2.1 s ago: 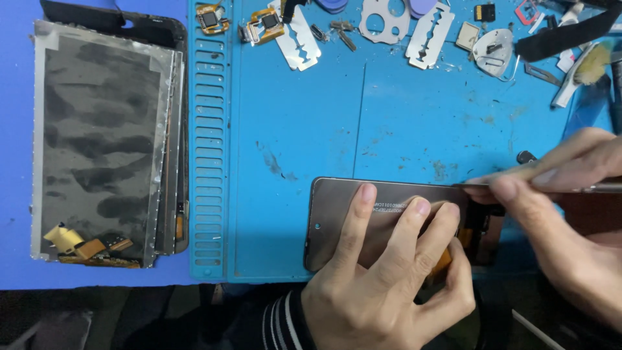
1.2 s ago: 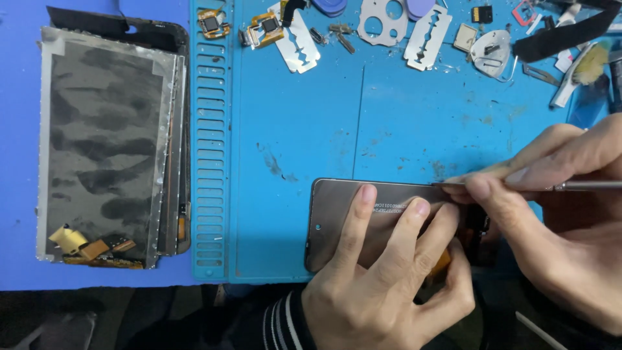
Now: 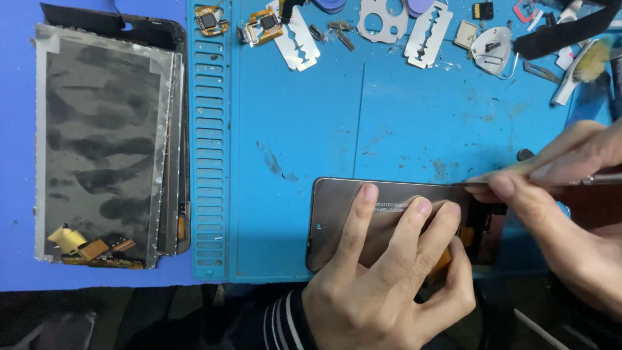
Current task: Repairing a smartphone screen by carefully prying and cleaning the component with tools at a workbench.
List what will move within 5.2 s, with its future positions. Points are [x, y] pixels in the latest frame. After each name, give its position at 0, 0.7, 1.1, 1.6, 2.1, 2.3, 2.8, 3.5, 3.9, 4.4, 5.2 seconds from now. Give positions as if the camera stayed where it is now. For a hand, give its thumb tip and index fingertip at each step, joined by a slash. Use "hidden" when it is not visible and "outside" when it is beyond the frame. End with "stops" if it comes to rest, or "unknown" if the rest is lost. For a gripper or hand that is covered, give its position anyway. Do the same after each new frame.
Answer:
metal precision knife with flat blade: [586, 180] [564, 190] [586, 186] [587, 184] [588, 180] [572, 183] [545, 178] [550, 175] [524, 180] [533, 172] [516, 174]
left hand: [436, 240]/[449, 248] [441, 242]/[450, 249] [438, 240]/[448, 250] [437, 240]/[450, 248] [438, 242]/[449, 250] [441, 245]/[450, 252] [440, 247]/[446, 249] [437, 245]/[444, 245] [442, 252]/[449, 252] [442, 251]/[444, 254] [445, 261]/[448, 258]
right hand: [497, 177]/[503, 192] [471, 188]/[482, 197] [497, 191]/[489, 196] [500, 190]/[501, 188] [505, 186]/[500, 187] [478, 188]/[499, 199] [459, 184]/[510, 158] [475, 177]/[506, 168] [443, 187]/[494, 158] [444, 176]/[465, 191] [440, 181]/[487, 153]

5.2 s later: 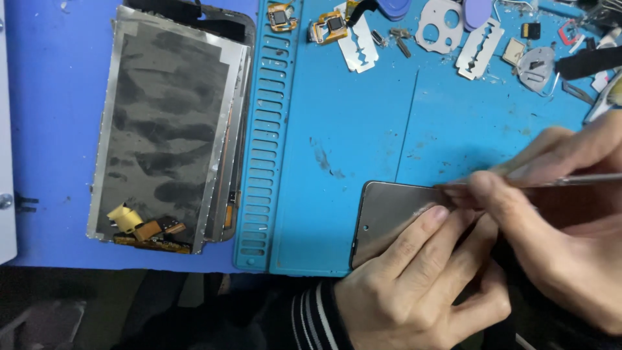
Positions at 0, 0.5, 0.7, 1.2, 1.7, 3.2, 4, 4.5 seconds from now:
smartphone display panel with orange flex cable: [445, 231] [448, 233] [445, 231] [444, 234] [444, 231] [462, 235] [473, 230] [471, 228]
metal precision knife with flat blade: [562, 181] [577, 183] [557, 178] [540, 181] [527, 182] [617, 201] [554, 188] [556, 188]
left hand: [481, 262]/[486, 259] [486, 260]/[485, 262] [483, 259]/[484, 261] [487, 261]/[483, 260] [481, 261]/[491, 258] [438, 251]/[453, 253] [444, 252]/[443, 256] [444, 249]/[446, 255]
right hand: [479, 184]/[533, 159] [488, 181]/[501, 189] [480, 183]/[517, 165] [465, 186]/[520, 168] [451, 188]/[512, 174] [537, 189]/[566, 189] [477, 191]/[535, 178] [477, 187]/[523, 161]

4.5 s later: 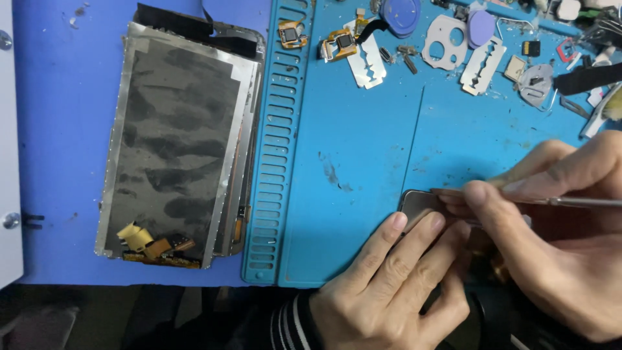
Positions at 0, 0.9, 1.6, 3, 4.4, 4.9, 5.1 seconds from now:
metal precision knife with flat blade: [553, 201] [600, 205] [556, 189] [554, 194] [577, 188] [533, 186] [535, 184]
right hand: [477, 200]/[521, 175] [521, 195]/[529, 202] [481, 195]/[530, 169] [476, 195]/[521, 171] [487, 180]/[484, 199] [459, 190]/[510, 176] [459, 191]/[510, 173]

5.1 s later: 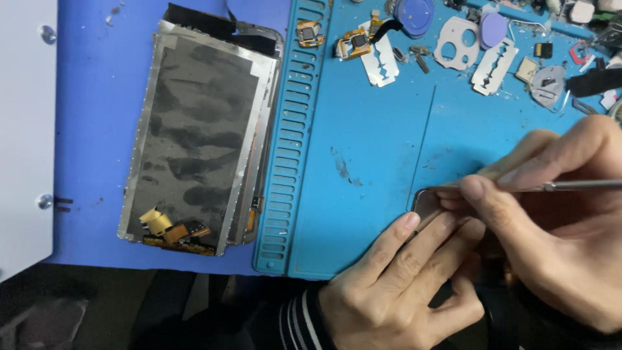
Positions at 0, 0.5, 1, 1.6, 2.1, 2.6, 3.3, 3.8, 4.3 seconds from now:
metal precision knife with flat blade: [549, 186] [554, 193] [585, 190] [548, 189] [547, 196] [537, 194] [571, 194] [568, 192] [537, 193]
left hand: [457, 265]/[454, 271] [459, 263]/[454, 271] [466, 259]/[457, 272] [461, 265]/[454, 275] [463, 266]/[462, 271] [463, 266]/[467, 269] [462, 265]/[455, 275] stops
right hand: [472, 191]/[524, 174] [478, 200]/[528, 179] [501, 187]/[513, 194] [473, 195]/[522, 177] [473, 201]/[527, 183] [462, 201]/[513, 186] [486, 191]/[537, 173] [485, 192]/[540, 179] [464, 199]/[512, 181]

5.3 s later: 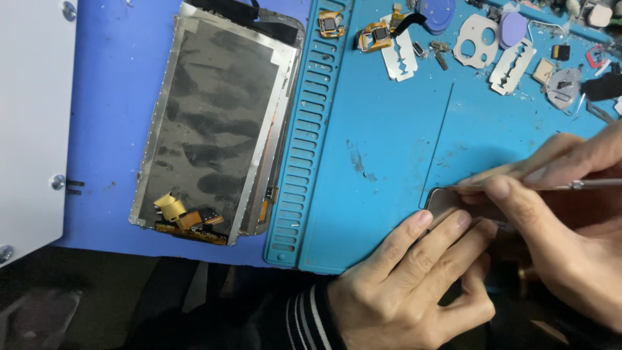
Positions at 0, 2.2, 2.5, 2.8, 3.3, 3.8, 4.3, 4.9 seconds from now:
smartphone display panel with orange flex cable: [496, 243] [495, 239] [478, 220] [456, 211] [463, 212] [447, 209] [448, 197] [469, 225]
metal precision knife with flat blade: [576, 185] outside outside outside outside [614, 243] stops
left hand: [469, 258]/[468, 264] [473, 283]/[478, 246] [473, 260]/[453, 208] [484, 243]/[458, 170] [495, 268]/[448, 146] [465, 233]/[458, 178] [460, 208]/[471, 181] [509, 262]/[567, 245]
right hand: [491, 181]/[497, 189] outside outside [593, 238]/outside [578, 236]/[614, 233] [570, 231]/[605, 228] [568, 230]/[604, 228] [578, 229]/[615, 225]

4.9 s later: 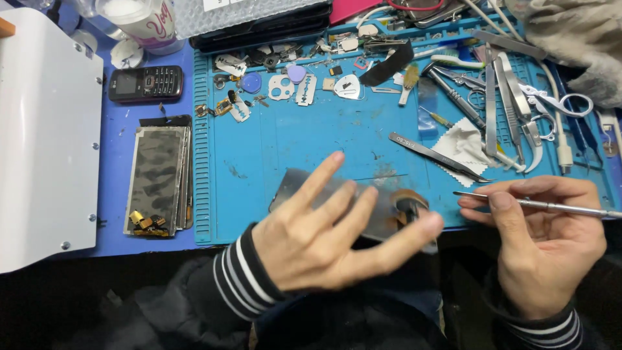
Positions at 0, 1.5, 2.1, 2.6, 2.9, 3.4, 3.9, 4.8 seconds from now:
smartphone display panel with orange flex cable: [352, 209] [404, 299] [400, 294] [399, 294] [397, 293] [407, 296] stops
metal precision knife with flat blade: [535, 204] [553, 245] [531, 279] [517, 284] [505, 287] [516, 292] [525, 283] [534, 259]
left hand: [402, 241]/[433, 218] [421, 305]/[440, 256] [409, 273]/[440, 245] [409, 271]/[443, 246] [408, 277]/[441, 247] [416, 283]/[448, 247] stops
right hand: [497, 194]/[533, 185] [499, 229]/[542, 219] [479, 252]/[499, 255] [479, 273]/[470, 270] [472, 267]/[452, 256] [474, 269]/[494, 271] [480, 258]/[519, 274] [484, 247]/[524, 250]

